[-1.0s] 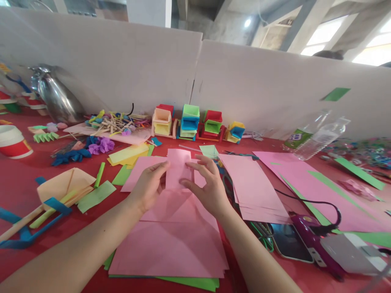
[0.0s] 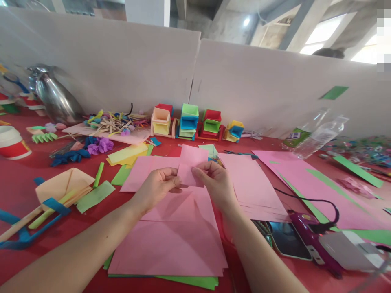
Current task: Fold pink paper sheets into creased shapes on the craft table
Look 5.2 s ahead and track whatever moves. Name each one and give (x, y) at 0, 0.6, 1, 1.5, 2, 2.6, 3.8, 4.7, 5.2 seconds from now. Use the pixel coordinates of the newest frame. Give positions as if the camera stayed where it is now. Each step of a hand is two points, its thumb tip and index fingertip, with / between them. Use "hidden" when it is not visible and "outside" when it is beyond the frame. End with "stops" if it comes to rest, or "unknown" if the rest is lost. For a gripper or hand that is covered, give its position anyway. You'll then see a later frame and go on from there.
small pink paper square: (192, 166) (193, 166) (194, 166) (192, 167) (189, 169) (181, 162) (184, 163) (186, 165) (187, 164)
left hand: (186, 177)/(189, 176) (183, 172)/(180, 181) (187, 179)/(188, 178) (186, 180)/(186, 179) (189, 182)/(183, 182) (183, 175)/(179, 171) (181, 176)/(180, 179) (179, 179)/(180, 186) (178, 176)/(175, 182)
right hand: (195, 168)/(198, 171) (196, 168)/(198, 171) (197, 167)/(200, 171) (195, 168)/(198, 172) (192, 171)/(195, 176) (185, 177)/(197, 152) (185, 179)/(183, 174) (189, 180)/(187, 185) (189, 176)/(189, 184)

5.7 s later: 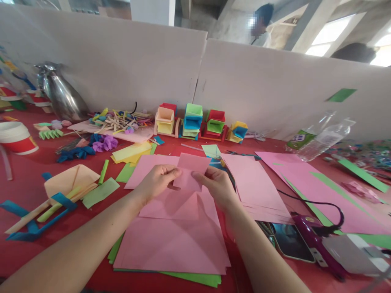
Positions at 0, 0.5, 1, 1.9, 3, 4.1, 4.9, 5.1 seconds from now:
small pink paper square: (191, 172) (200, 165) (200, 166) (190, 162) (204, 156) (187, 179) (186, 181) (189, 177)
left hand: (185, 169)/(184, 179) (186, 176)/(187, 178) (185, 174)/(185, 177) (184, 175)/(183, 172) (166, 160)/(166, 156) (181, 168)/(183, 176) (178, 167)/(187, 171) (184, 168)/(193, 168)
right hand: (194, 173)/(191, 170) (203, 166)/(202, 162) (202, 167)/(201, 162) (186, 180)/(185, 171) (204, 173)/(208, 169) (192, 175)/(185, 168) (195, 179)/(184, 174) (201, 177)/(185, 168)

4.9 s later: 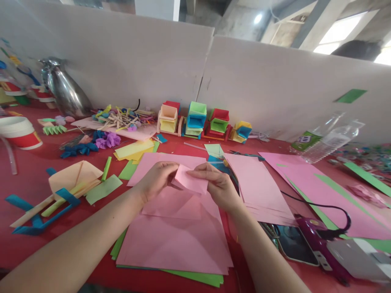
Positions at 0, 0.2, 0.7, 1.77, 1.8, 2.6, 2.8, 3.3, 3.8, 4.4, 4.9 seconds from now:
small pink paper square: (190, 180) (193, 176) (192, 182) (191, 180) (191, 180) (191, 184) (190, 184) (189, 185) (191, 184) (186, 182) (187, 188)
left hand: (182, 166)/(191, 171) (188, 167)/(197, 168) (192, 178)/(193, 167) (194, 177)/(198, 177) (194, 177)/(198, 177) (196, 180)/(196, 180) (194, 178)/(195, 183) (191, 174)/(191, 182) (188, 177)/(185, 181) (184, 169)/(181, 175) (190, 178)/(189, 184)
right hand: (199, 178)/(188, 173) (205, 177)/(190, 167) (195, 176)/(193, 176) (197, 174)/(197, 175) (197, 174)/(197, 176) (198, 173)/(199, 177) (196, 174)/(196, 177) (196, 173)/(197, 177) (195, 175)/(195, 179) (195, 181)/(193, 184) (191, 181)/(190, 186)

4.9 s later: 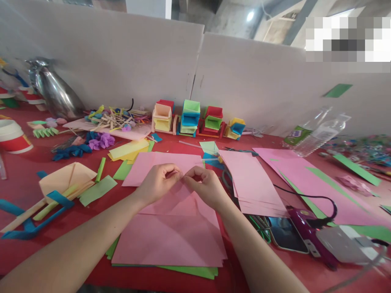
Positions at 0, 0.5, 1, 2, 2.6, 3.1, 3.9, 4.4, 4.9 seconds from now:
small pink paper square: (181, 184) (177, 171) (183, 176) (183, 167) (182, 169) (181, 168) (184, 179) (184, 182) (181, 184)
left hand: (184, 175)/(183, 180) (171, 158)/(171, 162) (180, 168)/(174, 179) (181, 167)/(173, 173) (182, 169)/(177, 175) (181, 169)/(176, 174) (182, 170)/(181, 178) (183, 174)/(179, 181) (181, 174)/(179, 182)
right hand: (185, 177)/(184, 182) (190, 167)/(187, 168) (191, 168)/(192, 174) (190, 165)/(191, 177) (187, 168)/(191, 180) (183, 171)/(189, 178) (186, 171)/(185, 177) (186, 174)/(186, 180) (186, 175)/(186, 181)

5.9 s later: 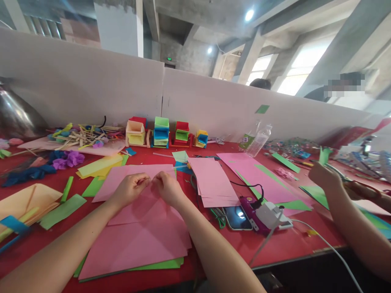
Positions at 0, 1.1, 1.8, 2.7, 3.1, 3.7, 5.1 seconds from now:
small pink paper square: (151, 186) (150, 183) (155, 176) (162, 167) (158, 171) (156, 173) (155, 181)
left hand: (150, 180)/(147, 187) (145, 176)/(140, 185) (151, 177)/(148, 184) (166, 174)/(163, 171) (158, 177)/(154, 173) (148, 167)/(149, 172) (155, 172)/(152, 180)
right hand: (157, 180)/(156, 182) (158, 177)/(157, 180) (159, 175)/(159, 175) (165, 173)/(163, 172) (162, 176)/(163, 175) (159, 178)/(159, 175) (161, 176)/(160, 179)

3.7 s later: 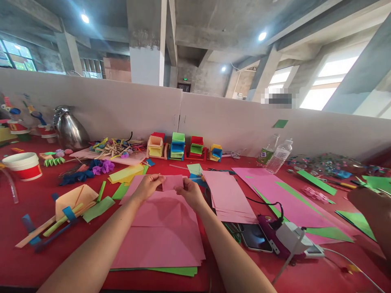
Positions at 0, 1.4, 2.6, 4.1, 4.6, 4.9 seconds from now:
left hand: (166, 177)/(167, 182) (172, 182)/(169, 189) (168, 177)/(166, 184) (174, 186)/(173, 189) (166, 179)/(165, 184) (167, 180)/(166, 184)
right hand: (175, 187)/(175, 185) (177, 186)/(176, 189) (171, 189)/(175, 173) (177, 186)/(176, 182) (177, 187)/(176, 184) (172, 193)/(176, 173)

